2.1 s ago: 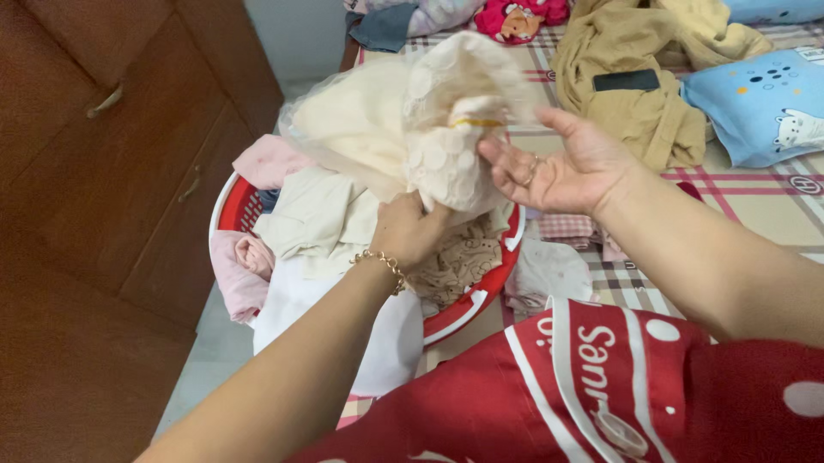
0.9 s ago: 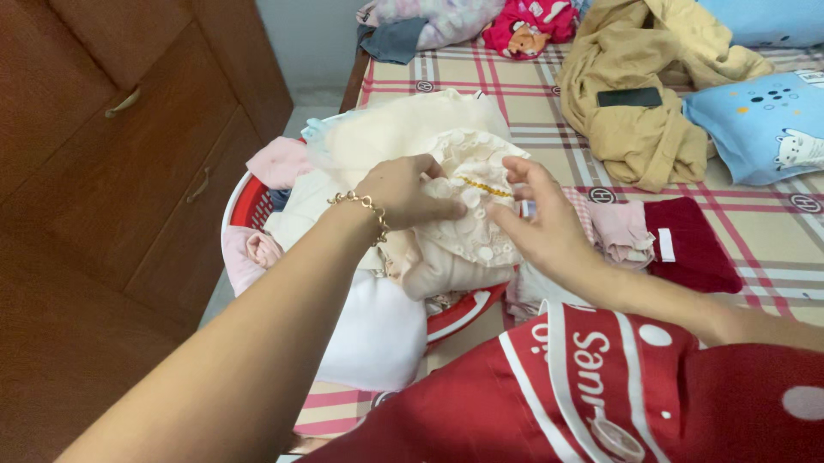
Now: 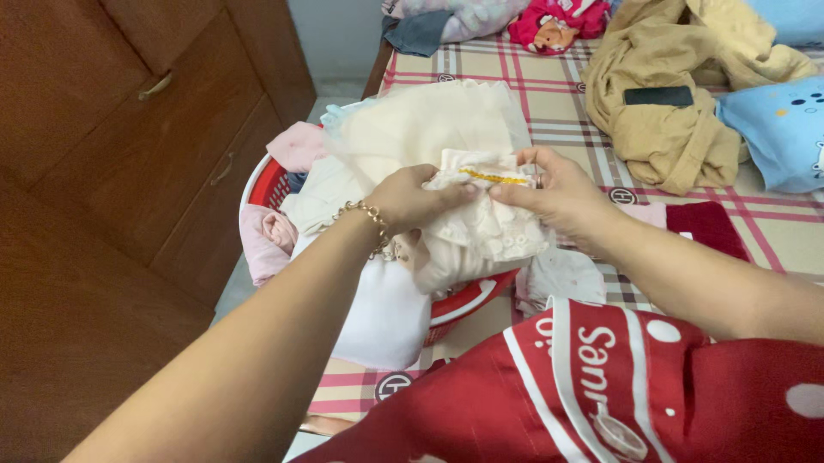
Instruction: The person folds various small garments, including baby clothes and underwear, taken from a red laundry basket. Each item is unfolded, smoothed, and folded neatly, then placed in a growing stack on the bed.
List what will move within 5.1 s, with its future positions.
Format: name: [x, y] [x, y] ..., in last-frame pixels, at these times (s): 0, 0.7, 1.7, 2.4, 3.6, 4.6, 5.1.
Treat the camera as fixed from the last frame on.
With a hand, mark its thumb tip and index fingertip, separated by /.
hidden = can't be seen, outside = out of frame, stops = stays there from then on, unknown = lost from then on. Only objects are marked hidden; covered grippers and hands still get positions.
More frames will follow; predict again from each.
cream tulle and lace dress: [444, 180] [439, 164] [495, 172] [458, 201] [613, 246] [636, 199] [625, 204]
left hand: [471, 196]/[451, 188] [417, 200]/[444, 170] [433, 171]/[422, 206] [349, 111]/[445, 137] [615, 233]/[599, 236] [641, 192]/[646, 169] [639, 222]/[632, 204]
right hand: [494, 192]/[499, 159] [488, 261]/[449, 187] [471, 218]/[479, 234] [502, 172]/[478, 171] [704, 297]/[692, 313] [695, 291]/[687, 306] [707, 291]/[696, 306]

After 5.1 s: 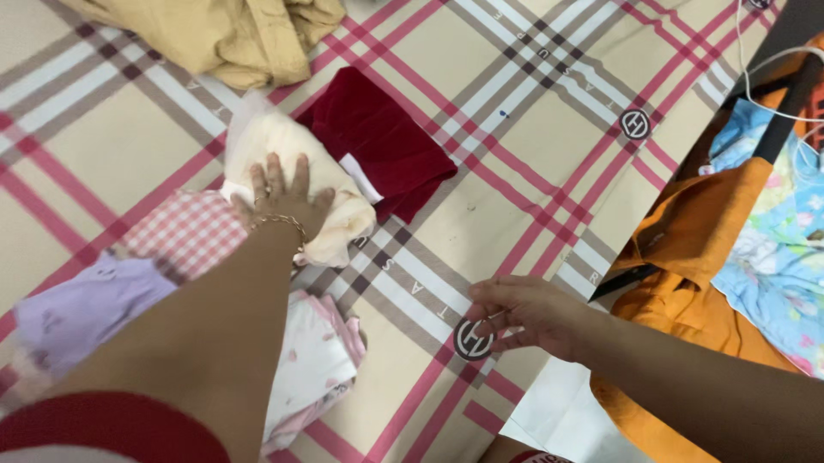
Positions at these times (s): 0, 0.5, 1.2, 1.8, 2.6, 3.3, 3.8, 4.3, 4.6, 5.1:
cream tulle and lace dress: [294, 177] [324, 237] stops
left hand: [331, 193]/[302, 159] outside unknown
right hand: [476, 292]/[474, 305] [392, 374]/[379, 350] unknown

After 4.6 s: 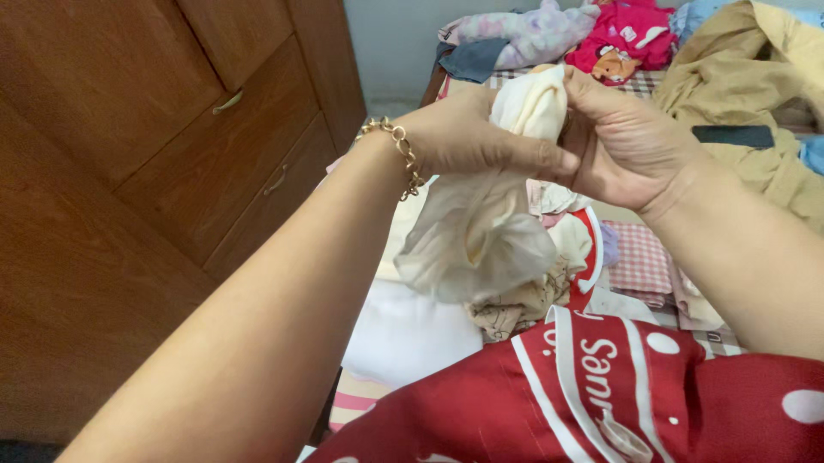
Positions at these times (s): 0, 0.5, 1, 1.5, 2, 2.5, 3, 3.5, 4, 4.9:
pale yellow ruffle-collar top: [483, 206] [378, 194] [351, 265] [472, 211] [484, 212] [468, 264] [467, 282] [467, 234] [465, 231] [545, 227]
left hand: [551, 164]/[535, 90] [320, 83]/[349, 92] [253, 147]/[280, 164] [365, 110]/[391, 126] [359, 100]/[395, 116] [383, 191]/[384, 182] [401, 241]/[392, 226] [397, 129]/[392, 150] [406, 136]/[391, 149] [593, 98]/[586, 71]
right hand: [564, 66]/[529, 73] [414, 200]/[398, 195] [418, 154]/[399, 148] [592, 106]/[556, 77] [609, 64]/[567, 80] [548, 175]/[541, 174] [513, 251]/[514, 238] [545, 150]/[550, 145] [544, 124]/[550, 128] [589, 59]/[568, 79]

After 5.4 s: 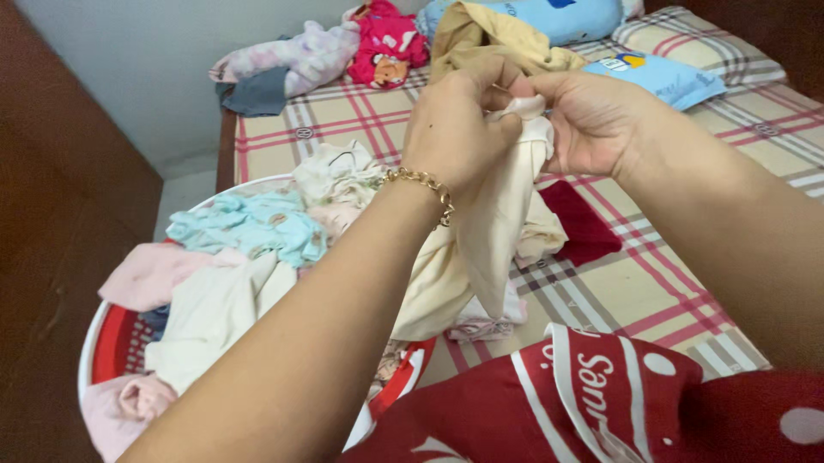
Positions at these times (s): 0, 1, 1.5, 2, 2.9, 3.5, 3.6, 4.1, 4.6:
pale yellow ruffle-collar top: [483, 225] [648, 124] [581, 112] [117, 76] [345, 267] [341, 254] [330, 262] [281, 248] [342, 259]
left hand: [515, 120]/[519, 90] [628, 179]/[608, 179] [532, 191]/[503, 183] [67, 202]/[38, 185] [285, 334]/[299, 301] [411, 270]/[345, 209] [427, 264]/[337, 215] [261, 227]/[303, 212] [308, 208]/[362, 211]
right hand: [512, 85]/[492, 98] [728, 23]/[714, 11] [611, 1]/outside outside [431, 213]/[418, 212] [417, 206]/[414, 201] [412, 199]/[405, 195] [358, 202]/[358, 202] [350, 223]/[336, 222]

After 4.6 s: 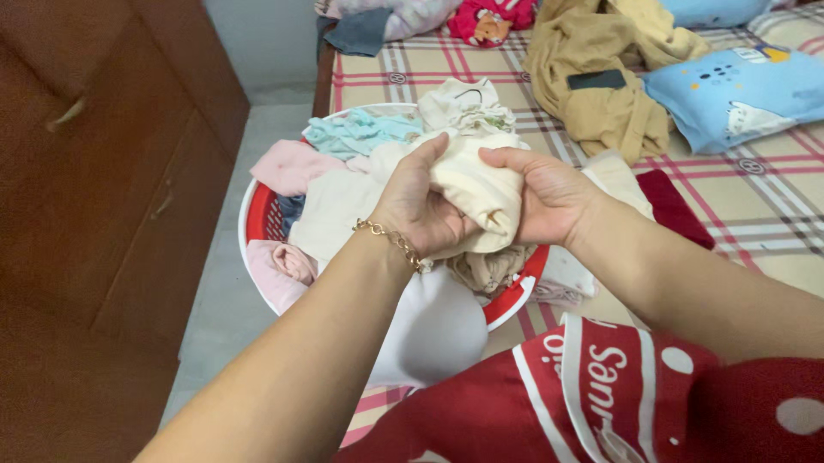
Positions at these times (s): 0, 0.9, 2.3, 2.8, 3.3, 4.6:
pale yellow ruffle-collar top: [470, 186] [641, 167] [570, 250] [583, 250] stops
off-white T-shirt with pink logo: [335, 216] [335, 216] [335, 216] [335, 216] [372, 209] [442, 210]
left hand: [441, 135]/[485, 148] [552, 132]/[580, 145] [569, 225]/[546, 230] [485, 179]/[477, 167] [391, 224]/[374, 218] [383, 273]/[365, 222]
right hand: [482, 155]/[457, 155] [679, 130]/[631, 132] [708, 266]/[696, 276] [632, 216]/[622, 222] [453, 200]/[459, 212] [552, 251]/[532, 216]

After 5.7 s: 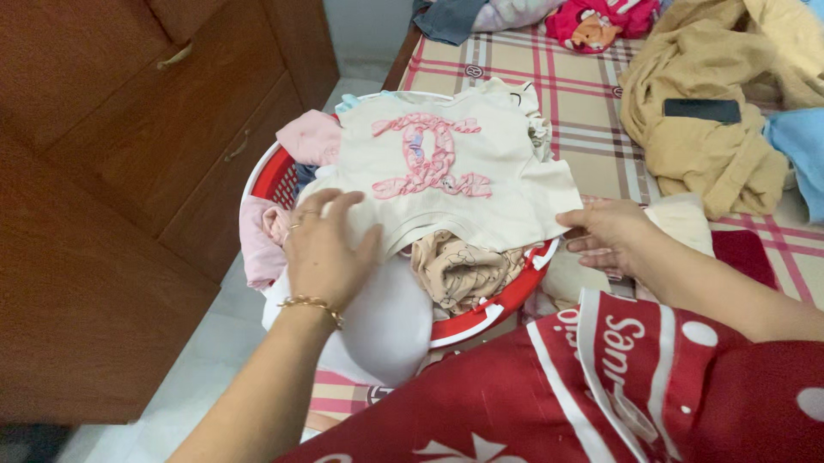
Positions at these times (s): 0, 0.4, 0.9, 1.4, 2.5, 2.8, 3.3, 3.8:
off-white T-shirt with pink logo: [438, 170] [407, 164] [347, 186] [375, 190] [370, 189] [368, 186] [392, 151] [404, 156]
left hand: [374, 237]/[355, 203] [379, 232]/[370, 214] [317, 213]/[321, 216] [332, 239]/[310, 225] [328, 222]/[307, 222] [318, 214]/[295, 198] [317, 144]/[341, 156] [423, 187]/[440, 198]
right hand: [560, 219]/[569, 219] [506, 88]/[500, 92] [367, 217]/[368, 194] [436, 217]/[445, 218] [419, 226]/[414, 217] [415, 220]/[414, 220] [453, 108]/[428, 119] [465, 96]/[436, 108]

